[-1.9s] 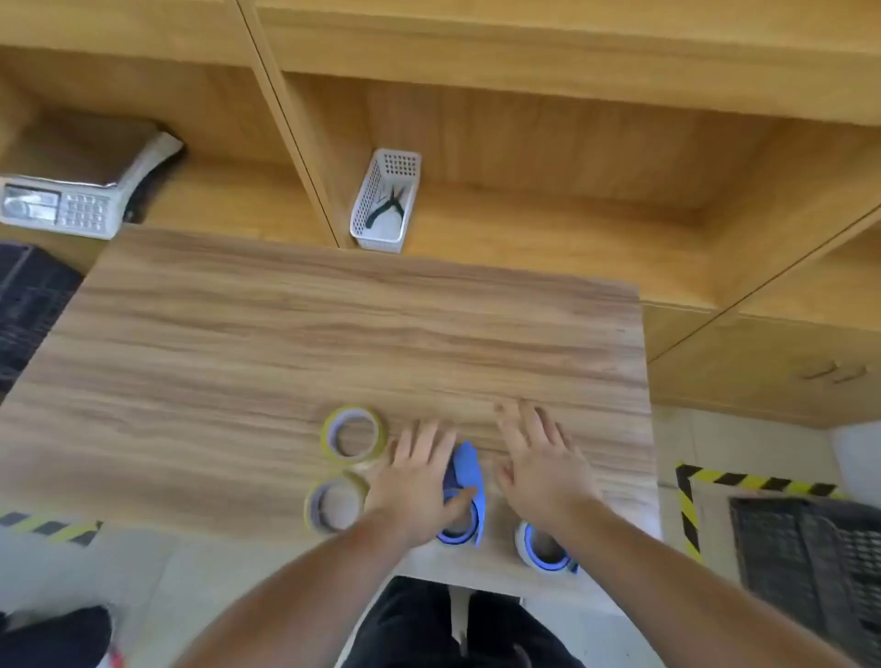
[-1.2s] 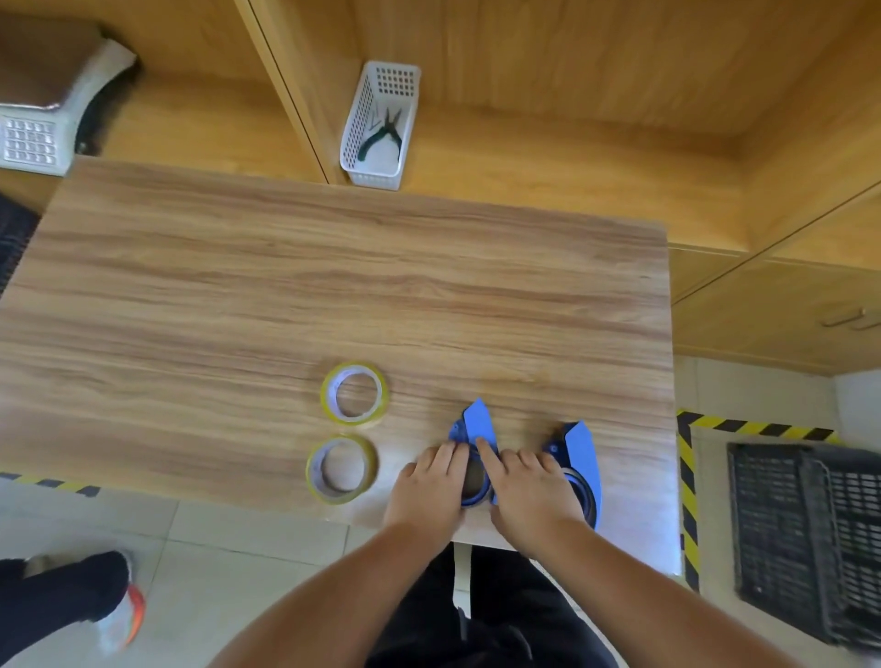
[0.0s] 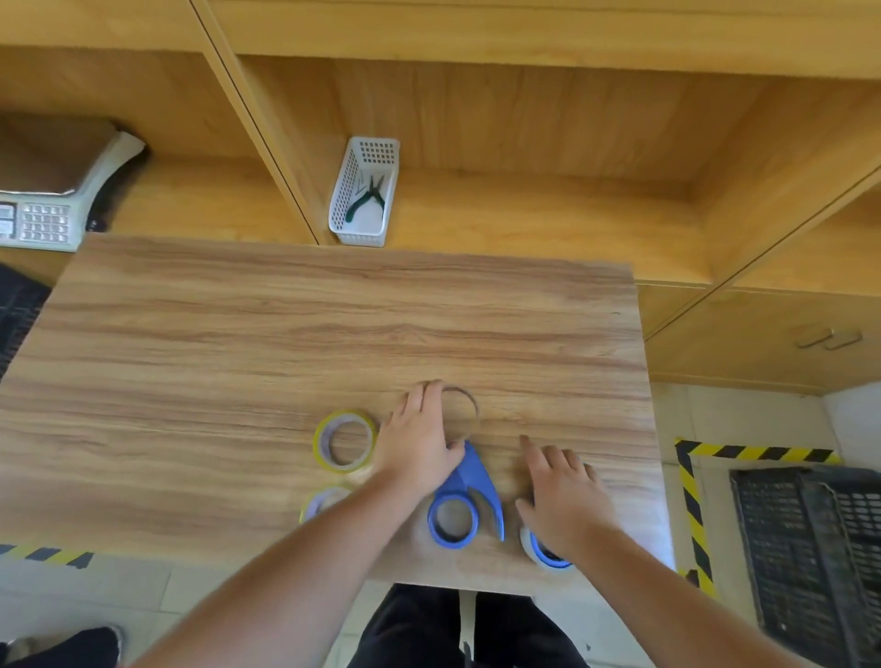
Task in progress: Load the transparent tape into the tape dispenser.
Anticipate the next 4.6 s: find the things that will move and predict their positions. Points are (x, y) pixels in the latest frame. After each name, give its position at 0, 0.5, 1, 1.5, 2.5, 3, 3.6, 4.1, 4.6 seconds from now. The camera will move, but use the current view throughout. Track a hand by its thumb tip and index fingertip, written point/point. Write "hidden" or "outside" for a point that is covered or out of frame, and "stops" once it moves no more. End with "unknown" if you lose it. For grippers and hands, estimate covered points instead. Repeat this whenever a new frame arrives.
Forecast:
blue tape dispenser: (548, 540) (548, 540) (548, 540) (563, 507) (576, 508) (579, 510) (573, 500) stops
clear tape roll with red print: (452, 413) (463, 379) stops
clear tape roll with white core: (546, 544) (546, 544) (546, 544) (558, 535) (558, 536) (566, 539) (562, 402) (555, 385) (554, 386)
left hand: (463, 442)/(446, 387) (470, 404)/(459, 356) (494, 416)/(474, 356) (557, 566)/(543, 490) (556, 561)/(551, 492) (564, 561)/(560, 485) (576, 430)/(557, 366) (566, 408)/(551, 355) (556, 417)/(553, 359)
right hand: (519, 493)/(528, 427) (563, 479)/(588, 431) (570, 489)/(585, 444) (575, 543)/(579, 476) (612, 537)/(591, 473) (601, 541)/(589, 475) (618, 504)/(626, 460) (639, 512)/(639, 490) (593, 481)/(595, 453)

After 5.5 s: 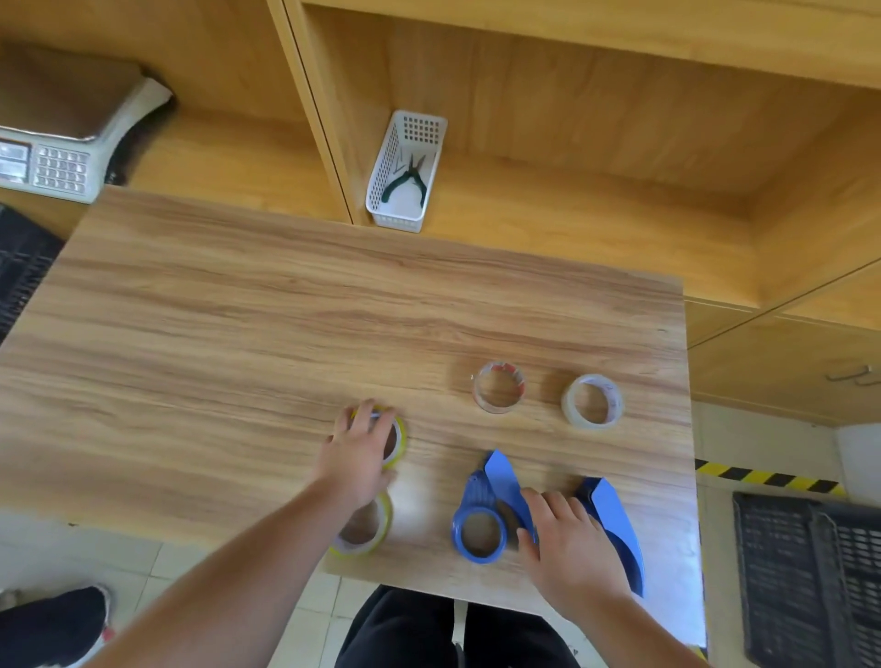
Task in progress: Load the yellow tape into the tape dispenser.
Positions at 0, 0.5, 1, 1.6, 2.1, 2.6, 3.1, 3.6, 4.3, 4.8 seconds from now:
blue tape dispenser: (610, 528) (610, 528) (610, 528) (610, 528) (610, 528) (610, 528) (598, 543) (612, 540) stops
yellow tape roll: (377, 437) (422, 461) (478, 539) (489, 532) stops
yellow tape roll: (358, 522) (358, 522) (358, 522) (358, 522) (358, 522) (357, 520) (439, 508) (573, 556) stops
left hand: (389, 473)/(394, 408) (439, 502)/(435, 427) (484, 581)/(497, 500) (496, 574)/(504, 500) (494, 569)/(477, 499) (378, 557)/(362, 480) (458, 554)/(442, 467) (588, 600)/(590, 508) (602, 609)/(588, 517) (601, 603)/(585, 513)
right hand: (520, 525)/(524, 488) (530, 530)/(528, 491) (542, 548)/(523, 501) (541, 551)/(524, 506) (538, 549)/(524, 498) (549, 543)/(542, 502) (644, 566)/(638, 510) (656, 599)/(637, 533) (664, 605)/(646, 537) (660, 607)/(644, 537)

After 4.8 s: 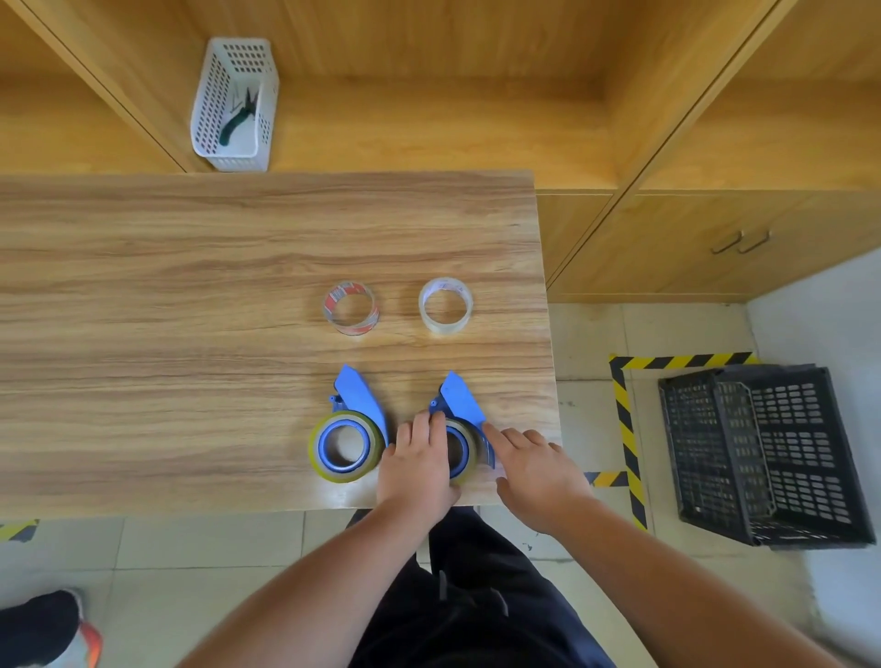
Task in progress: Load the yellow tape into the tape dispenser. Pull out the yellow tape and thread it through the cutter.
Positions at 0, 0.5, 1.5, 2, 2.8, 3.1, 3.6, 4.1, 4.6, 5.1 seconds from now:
blue tape dispenser: (352, 420) (362, 413) (353, 418) (340, 381) (339, 318) (320, 327) (283, 368) (256, 400) (258, 431) (273, 424)
blue tape dispenser: (460, 424) (423, 423) (375, 430) stops
yellow tape roll: (346, 446) (352, 442) (351, 446) (328, 410) (312, 363) (289, 379) (273, 437) (261, 462) (273, 479) (297, 467)
yellow tape roll: (446, 449) (434, 452) (416, 451) stops
left hand: (456, 483)/(435, 407) (370, 459)/(348, 408) (330, 428)/(325, 419) (302, 400)/(292, 380) (248, 372)/(241, 365) (198, 387)/(203, 351) (137, 393)/(177, 368) (143, 420)/(150, 420) (194, 398)/(201, 408) (231, 362)/(239, 373)
right hand: (500, 472)/(487, 416) (433, 430)/(428, 388) (355, 425)/(368, 382) (323, 405)/(333, 339) (304, 354)/(310, 320) (283, 377)/(289, 360) (222, 429)/(230, 400) (227, 450)/(187, 449) (246, 469)/(212, 478) (267, 456)/(231, 455)

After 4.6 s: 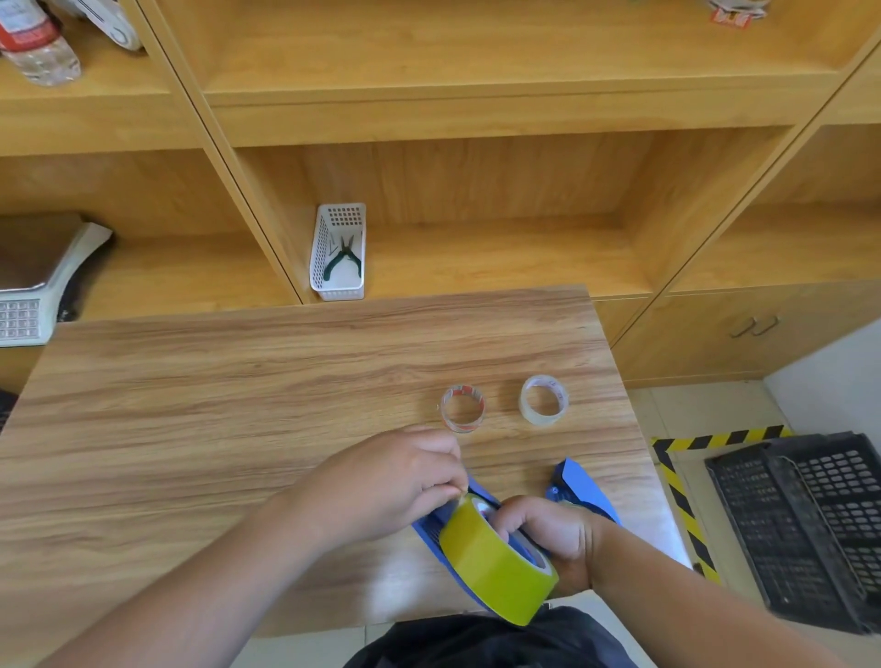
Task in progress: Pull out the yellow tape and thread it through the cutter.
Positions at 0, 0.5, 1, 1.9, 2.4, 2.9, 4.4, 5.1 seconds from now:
blue tape dispenser: (465, 518) (476, 502) (480, 475) (455, 519) (446, 538) (436, 513) (432, 495) (451, 491)
yellow tape roll: (498, 559) (512, 543) (507, 530) (507, 583) (508, 598) (466, 560) (432, 530) (438, 528)
left hand: (457, 484)/(455, 494) (470, 453)/(473, 462) (445, 435)/(444, 442) (414, 475)/(437, 480) (445, 506)/(457, 503) (408, 475)/(447, 474) (411, 538)/(420, 518) (427, 519)/(424, 494)
right hand: (488, 548)/(472, 555) (500, 535)/(476, 536) (498, 523)/(460, 521) (503, 571)/(472, 563) (496, 572)/(454, 565) (454, 549)/(425, 545) (450, 523)/(457, 489) (481, 510)/(484, 476)

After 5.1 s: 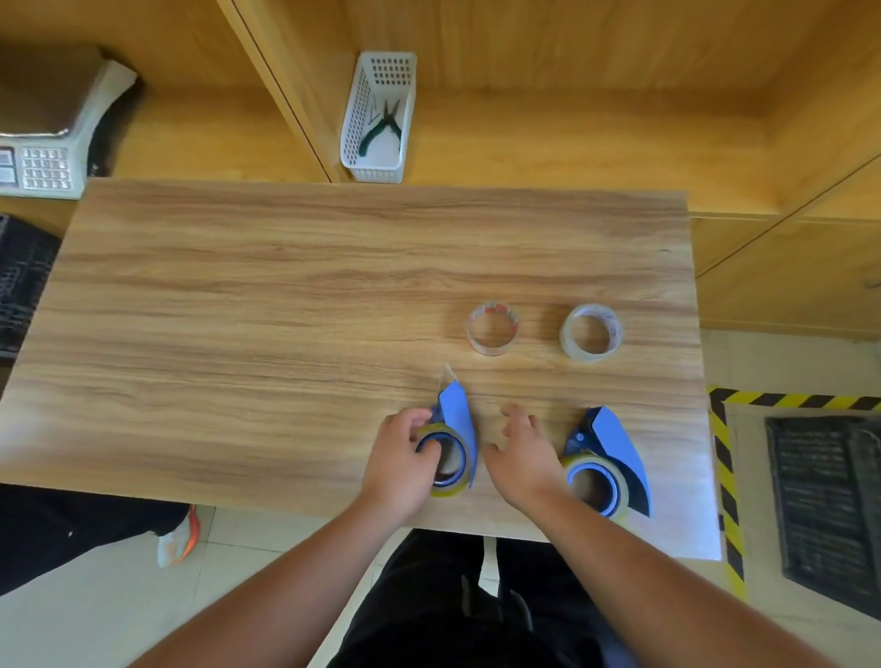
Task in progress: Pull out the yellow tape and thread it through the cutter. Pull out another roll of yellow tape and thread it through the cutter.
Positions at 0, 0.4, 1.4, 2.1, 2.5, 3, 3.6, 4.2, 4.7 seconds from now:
blue tape dispenser: (449, 434) (505, 449) stops
blue tape dispenser: (603, 461) (603, 461) (636, 445) (669, 399) (650, 431) (631, 447) (606, 491) (618, 481) (617, 471)
yellow tape roll: (592, 486) (592, 486) (634, 476) (662, 436) (665, 476) (652, 495) (644, 534) (650, 534) (651, 539)
left hand: (432, 443)/(433, 416) (564, 463)/(549, 436) (614, 460)/(600, 456) (650, 431)/(617, 417) (630, 460)/(628, 424) (600, 447)/(597, 453) (615, 436)/(607, 445) (603, 408)/(590, 413) (570, 381)/(565, 394)
right hand: (493, 444)/(504, 408) (624, 455)/(657, 407) (639, 460)/(651, 431) (653, 433)/(648, 413) (649, 474)/(602, 451) (635, 491)/(604, 481) (614, 523)/(597, 530) (620, 523)/(593, 519) (634, 530)/(585, 502)

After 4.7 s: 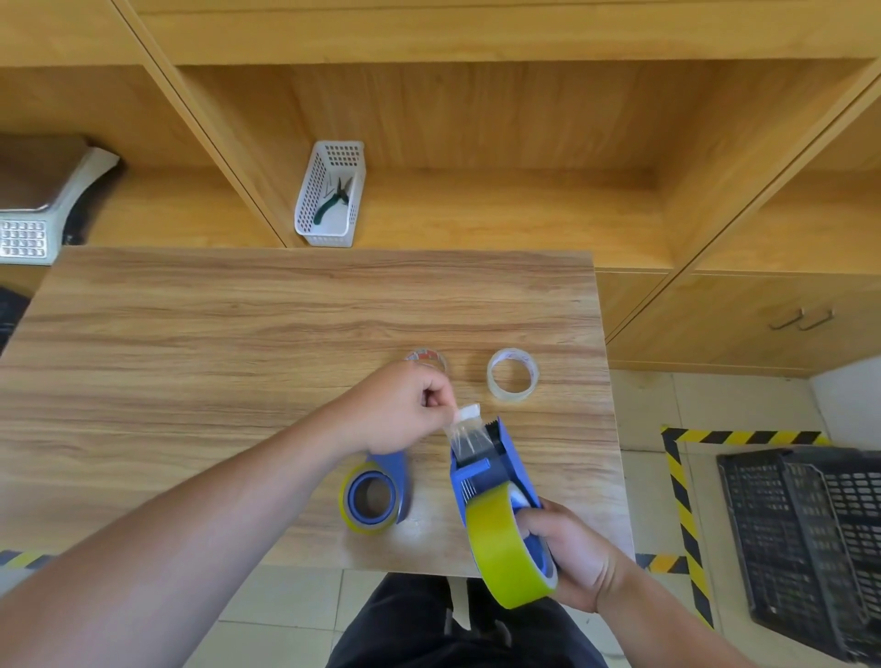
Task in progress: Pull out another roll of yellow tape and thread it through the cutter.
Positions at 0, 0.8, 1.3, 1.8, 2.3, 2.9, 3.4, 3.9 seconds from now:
blue tape dispenser: (491, 489) (490, 512) (496, 501) (511, 496) (504, 492) (487, 483) stops
yellow tape roll: (511, 545) (533, 584) (528, 563) (500, 540) (493, 517) (479, 510) stops
left hand: (453, 411)/(447, 422) (463, 471)/(473, 466) (478, 457)/(494, 467) (441, 472)/(459, 492) (455, 513)/(462, 512) (444, 507)/(450, 504) (450, 515)/(452, 506) (446, 514)/(441, 498)
right hand: (505, 542)/(471, 520) (495, 562)/(452, 545) (489, 536)/(459, 533) (499, 533)/(489, 508) (506, 508)/(513, 498) (496, 499)/(505, 474) (494, 500)/(508, 478) (495, 505)/(515, 485)

